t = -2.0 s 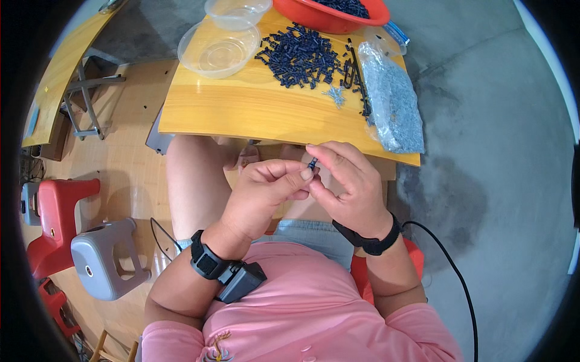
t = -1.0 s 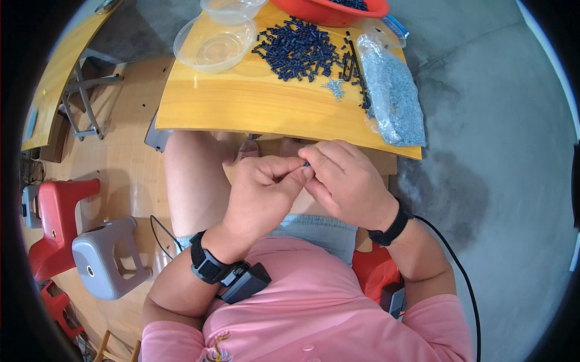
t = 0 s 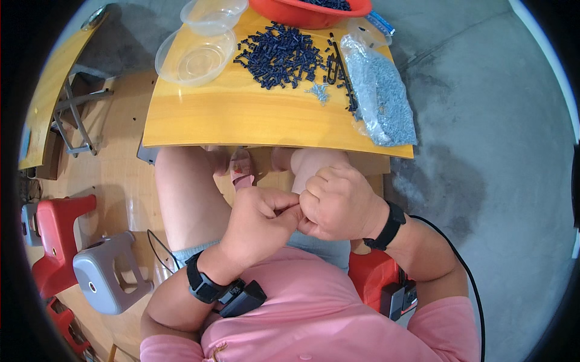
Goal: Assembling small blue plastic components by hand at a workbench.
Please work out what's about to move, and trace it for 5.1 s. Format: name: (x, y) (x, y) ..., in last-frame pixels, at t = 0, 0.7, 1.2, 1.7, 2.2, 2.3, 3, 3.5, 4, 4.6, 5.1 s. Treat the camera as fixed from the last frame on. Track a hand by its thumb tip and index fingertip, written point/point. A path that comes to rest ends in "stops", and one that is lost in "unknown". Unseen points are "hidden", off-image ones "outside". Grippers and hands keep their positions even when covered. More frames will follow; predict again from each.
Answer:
small dark blue plastic assembly: hidden (294, 171) (297, 170) (290, 158) (347, 47) (362, 16) hidden hidden hidden hidden (377, 22)
left hand: (297, 213)/(305, 214) (277, 162)/(295, 175) (292, 176)/(300, 174) (288, 164)/(295, 163) (264, 139)/(273, 145) (261, 138)/(271, 143) (254, 135)/(265, 139) (246, 120)/(257, 124) (257, 98)/(265, 106) (254, 98)/(263, 104) (247, 95)/(257, 100)
right hand: (303, 216)/(313, 206) (293, 189)/(299, 170) (300, 183)/(305, 174) (293, 177)/(291, 155) (339, 59)/(337, 50) (351, 26)/(349, 20) (289, 126)/(289, 120) (353, 53)/(354, 51) (333, 15)/(333, 12) (326, 24)/(322, 22) (376, 28)/(378, 28)

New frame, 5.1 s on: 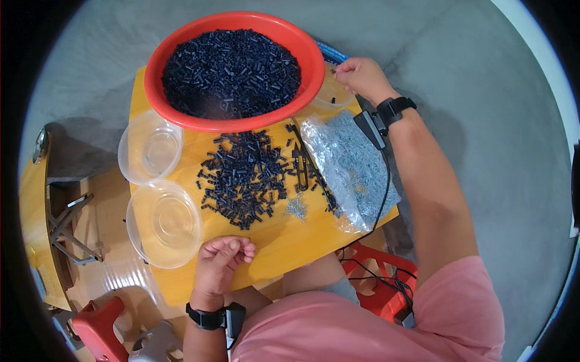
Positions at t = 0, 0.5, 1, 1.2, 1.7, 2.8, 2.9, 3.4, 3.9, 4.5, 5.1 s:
small dark blue plastic assembly: (333, 71) (318, 89) stops
small dark blue plastic housing: hidden hidden hidden hidden hidden (236, 184) (236, 184) (244, 229) (263, 267) (278, 283) (283, 289)
left hand: (232, 244)/(242, 242) (229, 238)/(241, 235) (233, 259)/(242, 253) (228, 257)/(239, 252) (233, 262)/(242, 258) (230, 262)/(241, 257) unknown
right hand: (335, 81)/(336, 78) (297, 201)/(298, 187) (278, 254)/(285, 251) (278, 256)/(285, 252) (241, 190)/(247, 186) (241, 186)/(244, 185) (241, 186)/(244, 185) (251, 232)/(254, 227) (273, 272)/(267, 267) (287, 287)/(285, 281) (291, 288)/(287, 285)

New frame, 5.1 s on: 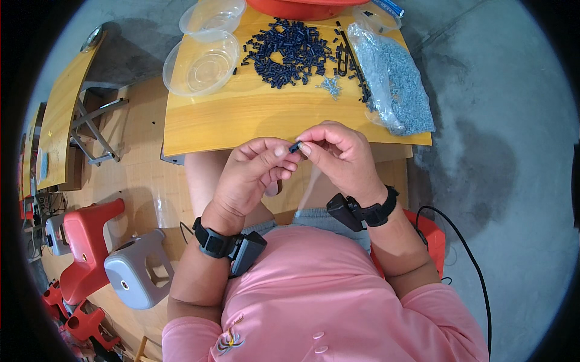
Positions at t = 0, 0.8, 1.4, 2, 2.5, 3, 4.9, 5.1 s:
small dark blue plastic housing: (295, 148) (291, 145) (287, 146) (291, 155) (286, 149) (282, 143) (296, 157) (298, 162)
left hand: (278, 149)/(287, 146) (288, 157)/(286, 146) (277, 147)/(285, 141) (276, 150)/(288, 150) (284, 153)/(290, 153) (275, 145)/(281, 146) (290, 164)/(293, 158) (292, 169)/(294, 162)
right hand: (304, 148)/(300, 143) (300, 151)/(299, 147) (298, 155)/(296, 148) (297, 166)/(294, 147) (296, 164)/(292, 148) (341, 110)/(342, 107) (325, 151)/(314, 145) (324, 157)/(316, 151)

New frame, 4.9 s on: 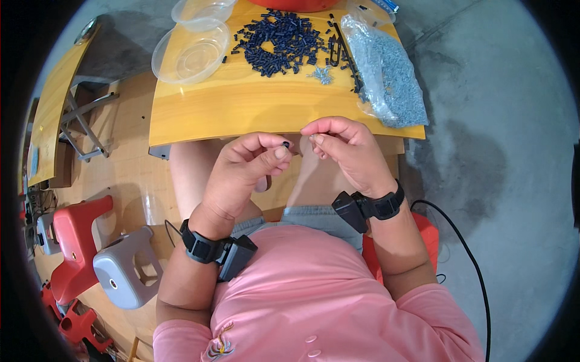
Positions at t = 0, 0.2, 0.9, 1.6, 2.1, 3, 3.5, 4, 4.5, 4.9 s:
small dark blue plastic housing: (285, 145) (287, 150) (294, 161) (294, 160) (295, 161) (277, 143) (279, 153) (279, 152) (276, 155) (273, 151)
tiny silver metal spring: (311, 138) (314, 140) (300, 159) (297, 158) (298, 159) hidden hidden hidden hidden hidden
left hand: (279, 152)/(282, 146) (281, 157)/(283, 151) (289, 170)/(295, 160) (289, 169)/(294, 161) (290, 169)/(295, 161) (268, 152)/(276, 148) (262, 145)/(276, 148) (272, 158)/(278, 155) (274, 163)/(279, 159) (273, 158)/(276, 153)
right hand: (316, 139)/(304, 134) (314, 145)/(306, 139) (304, 161)/(298, 151) (301, 159)/(298, 153) (300, 160)/(297, 154) (287, 173)/(282, 142) (283, 166)/(285, 144) (283, 168)/(285, 148) (283, 173)/(283, 159) (282, 168)/(280, 150)

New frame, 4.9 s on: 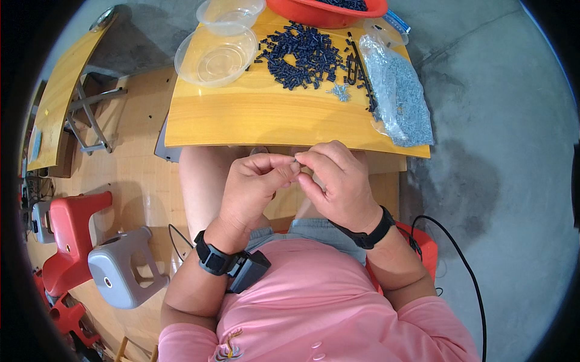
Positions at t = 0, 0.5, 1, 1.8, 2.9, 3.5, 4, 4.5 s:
small dark blue plastic housing: (295, 162) (280, 151) (271, 136) (274, 130) (303, 164) (314, 172) (316, 180) (315, 183)
small dark blue plastic insert: hidden hidden hidden (290, 129) (308, 165) (321, 168) (322, 174) (320, 178)
left hand: (294, 169)/(297, 164) (272, 154)/(276, 154) (262, 141)/(267, 140) (266, 134)/(273, 134) (302, 172)/(301, 164) (304, 178)/(308, 171) (306, 181)/(312, 177) (304, 184)/(310, 182)
right hand: (303, 179)/(304, 161) (311, 143)/(315, 127) (308, 95)/(312, 92) (302, 136)/(305, 130) (315, 171)/(310, 168) (325, 172)/(322, 163) (327, 178)/(322, 168) (324, 181)/(321, 172)

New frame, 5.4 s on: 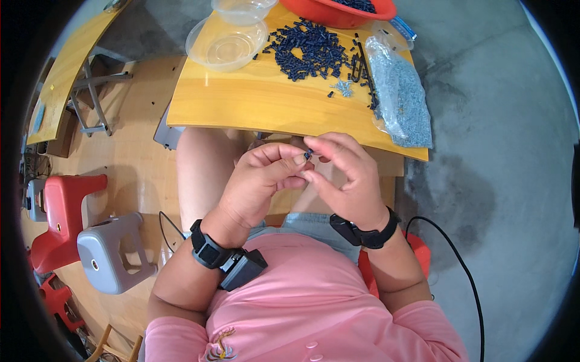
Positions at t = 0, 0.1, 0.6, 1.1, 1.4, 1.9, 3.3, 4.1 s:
small dark blue plastic housing: (307, 157) (308, 157) (309, 157) (305, 160) (300, 163) (312, 168) hidden (312, 162)
small dark blue plastic insert: (310, 151) (309, 152) (310, 152) (312, 157) (313, 159) (315, 164) hidden hidden
left hand: (297, 159)/(304, 157) (298, 159)/(306, 156) (299, 161)/(307, 160) (303, 168)/(307, 165) (300, 168)/(305, 167) (309, 175)/(315, 175) (293, 196)/(305, 196) (304, 164)/(312, 167)
right hand: (311, 174)/(309, 142) (309, 174)/(308, 142) (309, 173)/(310, 146) (308, 180)/(309, 152) (304, 179)/(304, 157) (317, 186)/(330, 174) (308, 200)/(319, 192) (310, 180)/(313, 156)

